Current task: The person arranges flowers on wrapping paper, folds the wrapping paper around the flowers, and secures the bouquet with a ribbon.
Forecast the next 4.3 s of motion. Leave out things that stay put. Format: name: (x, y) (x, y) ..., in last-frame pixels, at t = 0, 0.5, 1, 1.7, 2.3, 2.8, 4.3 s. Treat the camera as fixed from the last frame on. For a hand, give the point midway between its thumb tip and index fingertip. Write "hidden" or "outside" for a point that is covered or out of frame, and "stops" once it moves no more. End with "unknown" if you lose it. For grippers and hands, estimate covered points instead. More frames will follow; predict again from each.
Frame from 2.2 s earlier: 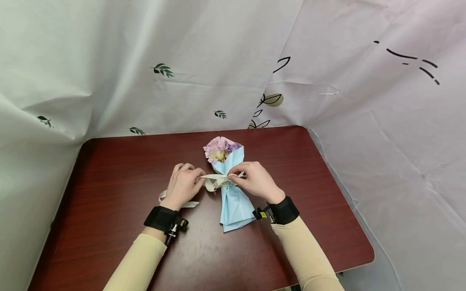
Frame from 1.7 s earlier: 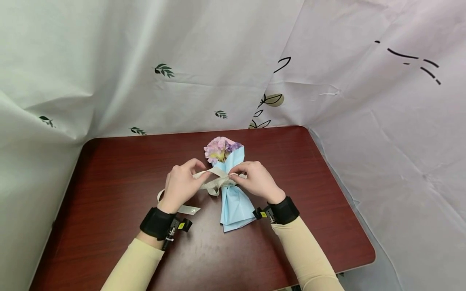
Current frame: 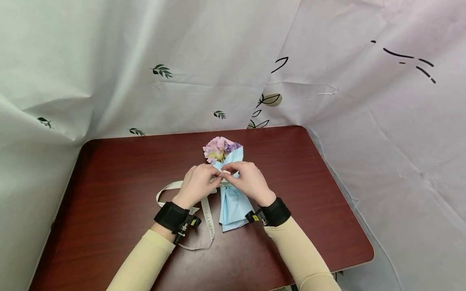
right hand: (223, 173) (209, 214) (202, 214) (214, 196) (248, 184) (254, 181) (230, 185)

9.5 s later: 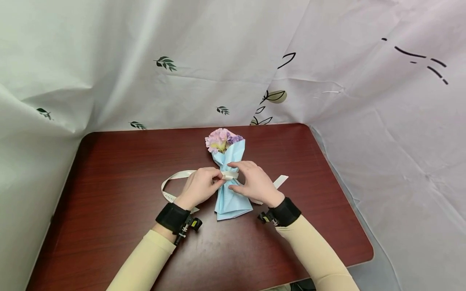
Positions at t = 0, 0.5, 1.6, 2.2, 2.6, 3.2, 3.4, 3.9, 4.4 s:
left hand: (225, 183) (226, 184) (226, 185) (224, 183) (225, 183) (220, 159) (223, 159) (226, 168) (216, 171)

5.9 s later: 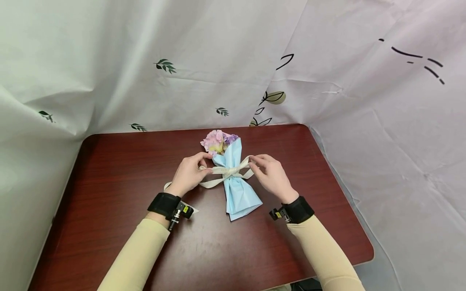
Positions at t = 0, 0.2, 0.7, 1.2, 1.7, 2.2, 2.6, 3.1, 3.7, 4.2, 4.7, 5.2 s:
left hand: (212, 164) (212, 165) (212, 168) (209, 174) (209, 174) (204, 177) (202, 178) (200, 178) (199, 178) (198, 178) (196, 179) (191, 179)
right hand: (250, 163) (252, 163) (257, 164) (264, 165) (261, 167) (265, 170) (265, 177) (271, 165) (275, 171) (273, 169) (282, 167) (276, 174)

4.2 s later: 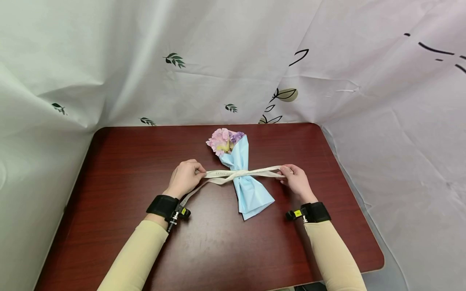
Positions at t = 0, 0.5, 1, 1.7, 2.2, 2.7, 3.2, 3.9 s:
flower bouquet in blue wrapping paper: (240, 171) (239, 172) (237, 173) (236, 173) (235, 173) (233, 174) stops
left hand: (205, 175) (202, 176) (198, 176) (197, 177) (193, 179) (191, 177) (188, 180) (186, 169)
right hand: (282, 169) (291, 168) (284, 174) (289, 183) (289, 183) (294, 189) (296, 187) (296, 180)

